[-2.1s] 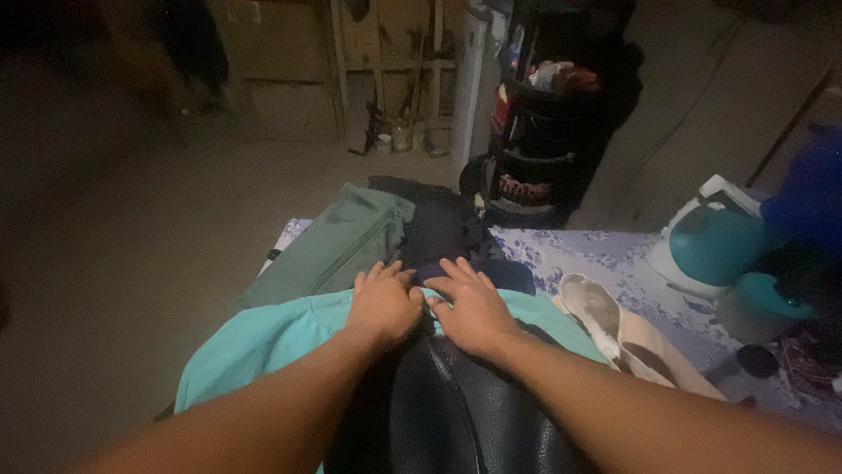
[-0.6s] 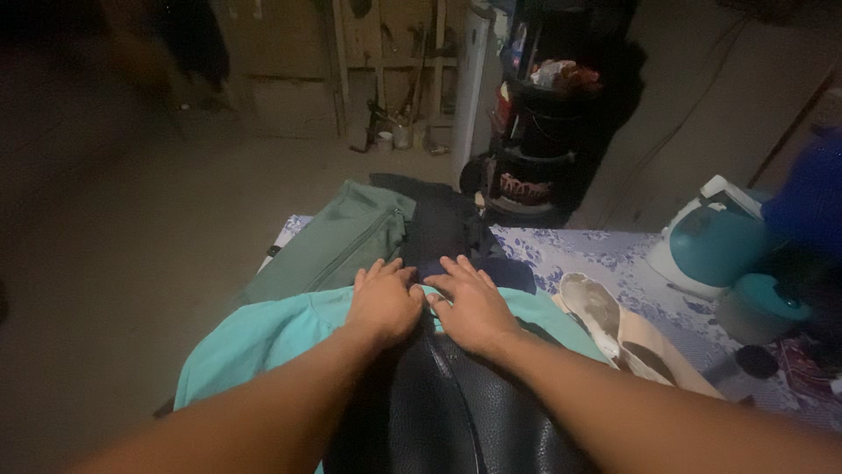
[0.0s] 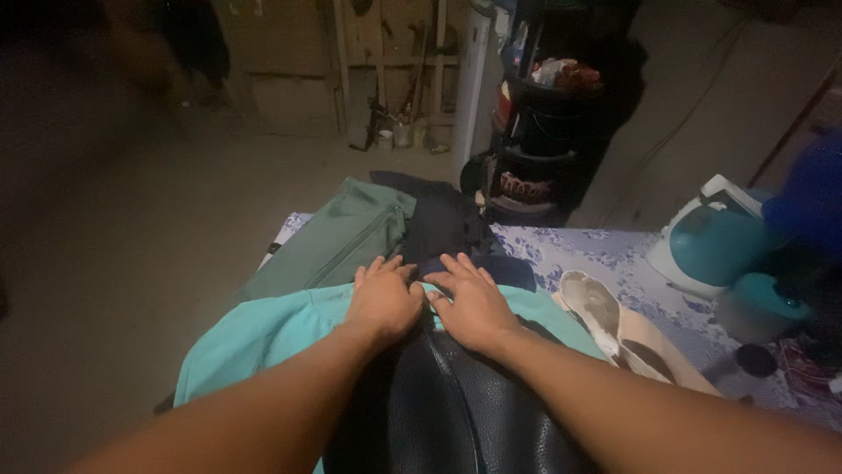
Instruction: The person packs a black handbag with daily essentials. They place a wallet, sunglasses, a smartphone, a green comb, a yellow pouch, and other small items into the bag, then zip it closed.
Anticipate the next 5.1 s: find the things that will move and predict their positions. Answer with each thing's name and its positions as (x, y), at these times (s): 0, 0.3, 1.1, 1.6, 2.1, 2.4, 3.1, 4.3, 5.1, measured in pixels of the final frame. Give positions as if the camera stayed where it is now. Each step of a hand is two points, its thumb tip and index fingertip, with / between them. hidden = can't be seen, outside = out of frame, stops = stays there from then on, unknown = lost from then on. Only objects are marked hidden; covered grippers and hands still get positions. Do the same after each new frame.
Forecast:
black leather handbag: (447, 400) (447, 400) (457, 409) (447, 369) (451, 272) (451, 278) (461, 302) (446, 267) (443, 274)
left hand: (414, 286)/(409, 266) (417, 283)/(411, 259) (467, 370)/(451, 342) (459, 294)/(454, 278) (439, 188)/(409, 171) (435, 212)/(440, 192) (434, 220)/(442, 242) (407, 219)/(406, 227) (408, 226)/(407, 238)
right hand: (432, 295)/(429, 278) (433, 294)/(429, 273) (447, 262)/(440, 256) (452, 218)/(444, 212) (482, 194)/(479, 173) (465, 181)/(505, 152) (444, 198)/(482, 161) (493, 178)/(476, 174) (447, 255)/(434, 222)

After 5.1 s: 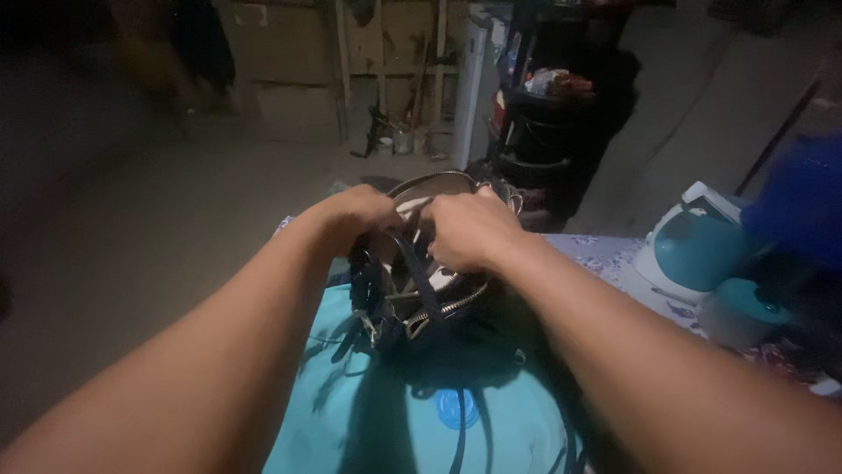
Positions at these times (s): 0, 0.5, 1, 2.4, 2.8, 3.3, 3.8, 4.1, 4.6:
left hand: (397, 222)/(397, 234) (396, 228)/(396, 219) (389, 218)/(393, 206) (379, 214)/(390, 198) (384, 212)/(394, 197) (393, 217)/(409, 199) (398, 217)/(415, 200) (398, 214)/(415, 195) (389, 212)/(406, 194)
right hand: (434, 250)/(423, 218) (460, 260)/(417, 237) (457, 258)/(446, 261) (448, 273)/(450, 274) (443, 268)/(442, 269) (415, 293)/(434, 280) (396, 289)/(414, 294) (386, 295)/(395, 287) (406, 295)/(418, 298)

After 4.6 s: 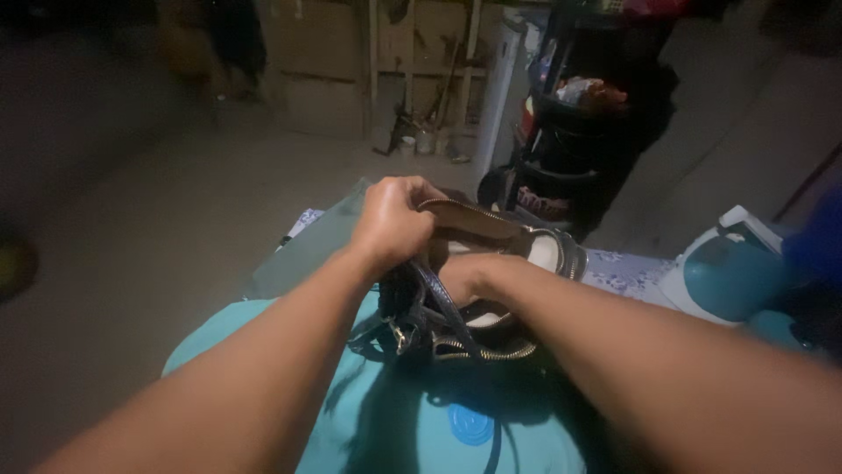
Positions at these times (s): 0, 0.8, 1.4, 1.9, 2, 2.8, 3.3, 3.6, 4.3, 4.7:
black leather handbag: (474, 287) (478, 291) (476, 284) (478, 294) (490, 307) (455, 278) (454, 280) (463, 286) (474, 291) (464, 291)
silver pill blister pack: hidden hidden (480, 279) (553, 200) (555, 209) (549, 408) (538, 408) stops
left hand: (424, 217)/(442, 200) (428, 215)/(442, 200) (444, 221)/(444, 214) (493, 222)/(468, 193) (573, 269)/(491, 229) (462, 220)/(458, 211) (465, 246)/(465, 233) (492, 290)/(470, 258) (470, 226)/(491, 194) (467, 233)/(475, 215)
right hand: (434, 303)/(444, 306) (441, 311)/(454, 319) (459, 248)/(466, 261) (534, 147)/(542, 159) (541, 149)/(540, 157) (479, 368)/(503, 388) (530, 318)/(531, 318) (525, 198)/(520, 197) (541, 256)/(514, 242) (511, 218)/(518, 209)

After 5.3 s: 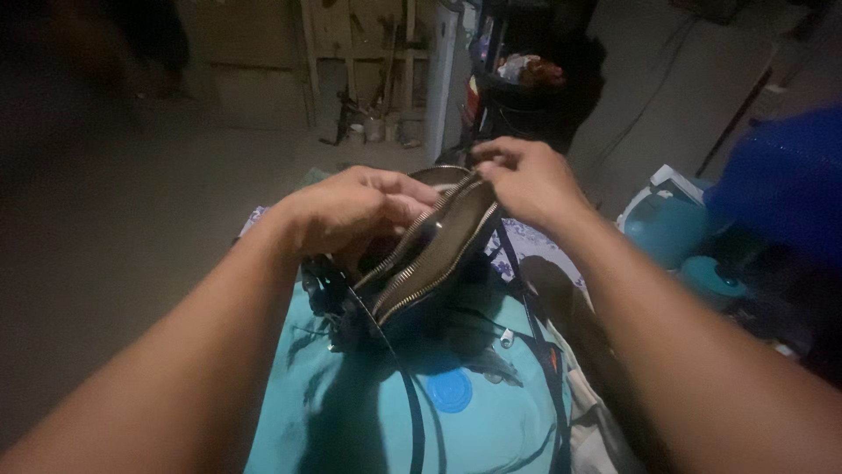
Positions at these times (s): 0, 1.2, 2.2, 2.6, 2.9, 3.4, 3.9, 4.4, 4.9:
black leather handbag: (408, 266) (424, 264) (428, 260) (427, 261) (447, 278) (496, 304) (516, 320) (463, 274) (446, 273)
cream canvas bag: (579, 362) (579, 362) (579, 362) (579, 362) (579, 362) (579, 362) (579, 362) (579, 362) (612, 383)
left hand: (420, 210)/(424, 203) (389, 200)/(378, 194) (391, 181)/(383, 169) (384, 182)/(383, 165) (378, 183)/(382, 152) (384, 201)/(409, 179) (382, 206)/(401, 183) (390, 230)/(370, 211) (403, 188)/(403, 155)
right hand: (488, 173)/(478, 156) (443, 249)/(428, 227) (447, 270)/(441, 247) (447, 254)/(452, 250) (452, 251)/(439, 254) (468, 265)/(459, 266) (494, 311)/(452, 279) (471, 156)/(471, 149) (585, 323)/(583, 333)

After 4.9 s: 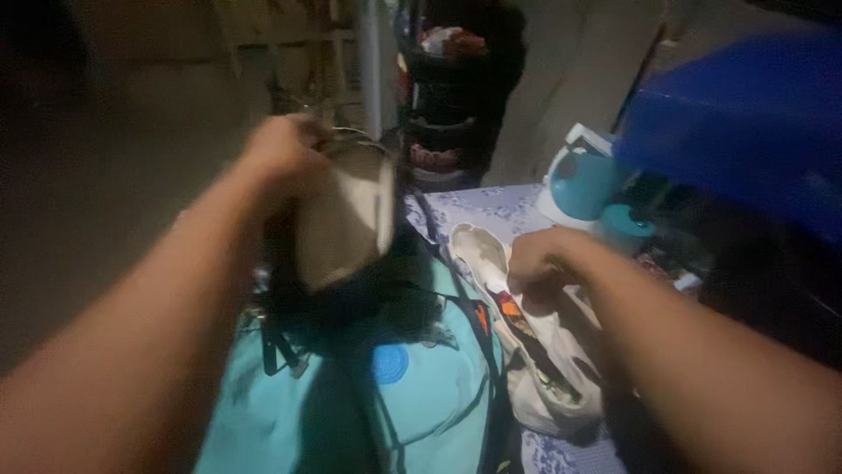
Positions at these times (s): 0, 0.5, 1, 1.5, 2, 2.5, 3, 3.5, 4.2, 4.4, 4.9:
black leather handbag: (335, 244) (284, 265) stops
long dark brown wallet: hidden (572, 348) (530, 327) (558, 322) (546, 292) (572, 225) (377, 175) (362, 190) (355, 192) (344, 196) (327, 172)
cream canvas bag: (533, 332) (550, 330) (559, 327) (559, 327) (537, 332) stops
left hand: (325, 172)/(323, 139) (217, 138)/(204, 134) (390, 174)/(398, 162) (433, 220)/(444, 213) (467, 226)/(471, 221) (475, 217)/(480, 260) (353, 120)/(393, 143) (364, 174)/(378, 143) (352, 159)/(379, 155) (347, 145)/(361, 158) (327, 148)/(298, 136)
right hand: (518, 283)/(518, 293) (549, 292)/(551, 287) (526, 357)/(518, 300) (559, 301)/(571, 287) (542, 253)/(541, 239) (572, 158)/(599, 145) (392, 206)/(413, 174) (404, 130)/(418, 90) (388, 142)/(387, 138) (367, 170)/(368, 166) (346, 192)/(370, 204)

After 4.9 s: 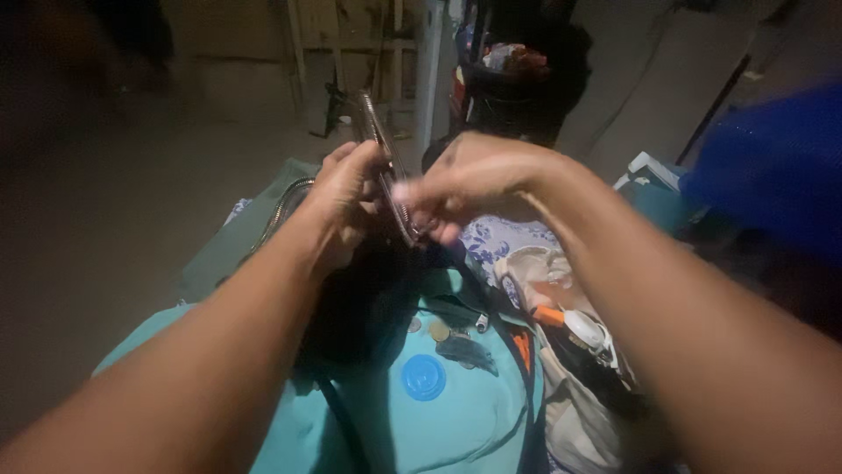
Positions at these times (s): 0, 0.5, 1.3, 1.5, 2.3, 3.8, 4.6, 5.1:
long dark brown wallet: (385, 178) (392, 192) (415, 192) (423, 195) (387, 173) (390, 184) (413, 192) (427, 198)
silver pill blister pack: (466, 353) (466, 353) (466, 353) (466, 353) (452, 345) (418, 356) (423, 363) (423, 363)
small bunch of coins: (438, 330) (438, 330) (438, 330) (438, 330) (438, 330) hidden (457, 351) (461, 358)
left hand: (386, 153)/(357, 139) (378, 185)/(371, 157) (408, 174)/(376, 159) (415, 177)/(364, 159) (376, 145)/(317, 143) (385, 160)/(353, 147) (408, 158)/(398, 164) (413, 157)/(417, 176)
right hand: (403, 200)/(423, 213) (453, 182)/(460, 177) (463, 182)/(450, 181) (457, 193)/(461, 186) (467, 363)/(464, 328) (427, 329)/(428, 328) (460, 340)/(467, 323) (466, 356)/(455, 343)

